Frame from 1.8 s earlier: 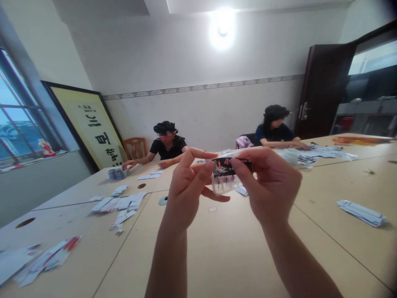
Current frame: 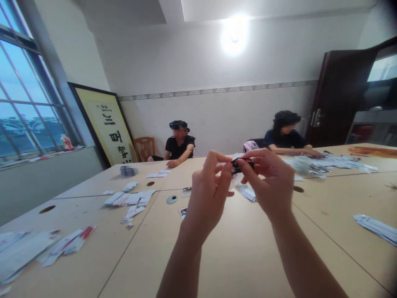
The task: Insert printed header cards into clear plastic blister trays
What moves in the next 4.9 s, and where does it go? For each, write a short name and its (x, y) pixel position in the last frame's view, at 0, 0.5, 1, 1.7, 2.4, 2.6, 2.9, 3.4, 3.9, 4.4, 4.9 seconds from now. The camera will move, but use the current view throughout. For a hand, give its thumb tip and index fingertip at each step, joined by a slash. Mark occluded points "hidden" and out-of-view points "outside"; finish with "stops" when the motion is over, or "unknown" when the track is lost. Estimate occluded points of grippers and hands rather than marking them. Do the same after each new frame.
clear blister tray with black header card: (239, 171) (236, 171) (237, 171) (240, 171) (236, 169) (236, 170) (236, 168) (235, 168) (232, 168) (232, 168) (236, 169)
left hand: (235, 165)/(231, 167) (232, 163)/(231, 166) (232, 163)/(230, 165) (235, 165)/(232, 165) (231, 163)/(228, 164) (234, 163)/(229, 165) (233, 162)/(228, 165) (231, 161)/(226, 164) (228, 160)/(223, 163) (225, 158)/(218, 160) (230, 159)/(222, 162)
right hand: (238, 162)/(242, 162) (236, 162)/(238, 163) (241, 161)/(241, 162) (246, 158)/(246, 161) (238, 160)/(242, 160) (238, 160)/(242, 160) (238, 159)/(242, 159) (235, 159)/(238, 158) (233, 159)/(240, 155) (242, 156)/(245, 162) (247, 154)/(249, 162)

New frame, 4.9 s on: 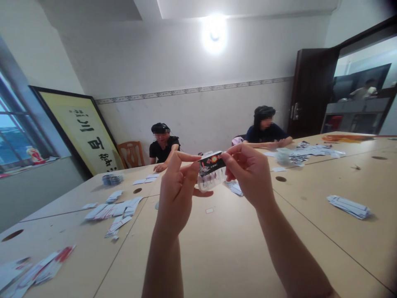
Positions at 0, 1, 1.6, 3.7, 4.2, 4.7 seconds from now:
clear blister tray with black header card: (212, 171) (212, 171) (210, 174) (171, 176) (177, 191) (179, 192)
left hand: (203, 161)/(198, 164) (201, 162)/(197, 164) (210, 171)/(197, 164) (173, 183)/(167, 173) (180, 187)/(177, 186) (178, 188)/(174, 187)

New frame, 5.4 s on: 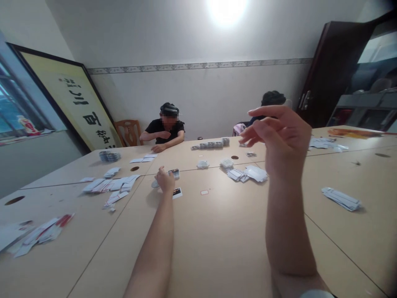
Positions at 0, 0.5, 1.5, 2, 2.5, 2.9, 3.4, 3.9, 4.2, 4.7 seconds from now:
clear plastic blister tray: (203, 166) (203, 166) (203, 166) (203, 166) (203, 168) (202, 169) (202, 170) (202, 172) (201, 176) (201, 176)
left hand: (169, 172)/(164, 166) (162, 175)/(157, 167) (161, 177)/(158, 171) (166, 175)/(166, 168) (216, 180)/(222, 174) (212, 180)/(216, 172) (201, 179)/(205, 168) (202, 177)/(205, 170) (190, 189)/(191, 178) (179, 197)/(181, 193)
right hand: (252, 122)/(251, 117) (215, 159)/(211, 152) (208, 172)/(205, 166) (210, 173)/(206, 171) (210, 170)/(207, 170) stops

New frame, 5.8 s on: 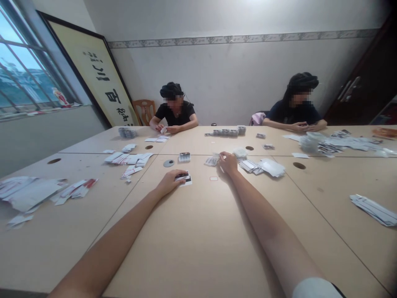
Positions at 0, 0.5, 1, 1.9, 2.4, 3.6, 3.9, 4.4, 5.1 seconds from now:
clear plastic blister tray: (218, 156) (217, 156) (221, 156) (219, 170) (220, 171) (219, 170) (219, 171) (219, 171) (220, 167)
black and white printed header card: (185, 178) (184, 177) (182, 174) (178, 175) stops
left hand: (185, 179)/(188, 175) (188, 178)/(189, 174) (184, 175)/(187, 170) (221, 176)/(217, 161) (221, 178)/(220, 161) (221, 177)/(219, 161) (221, 178)/(220, 161) (221, 178)/(220, 161) (219, 174)/(219, 159)
right hand: (221, 156)/(219, 155) (221, 156)/(218, 155) (225, 156)/(224, 153) (223, 167)/(223, 160) (223, 165)/(222, 163) (223, 165)/(221, 162) (223, 166)/(221, 164) (224, 165)/(222, 162) (224, 162)/(222, 160)

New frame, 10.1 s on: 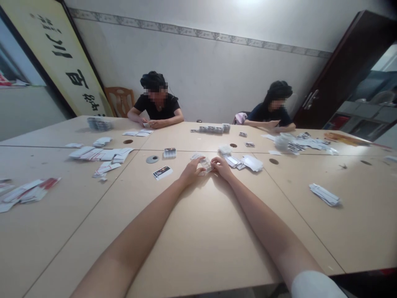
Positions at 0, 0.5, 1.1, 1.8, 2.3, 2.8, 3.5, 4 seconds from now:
left hand: (203, 169)/(205, 158) (204, 169)/(205, 158) (208, 175)/(203, 159) stops

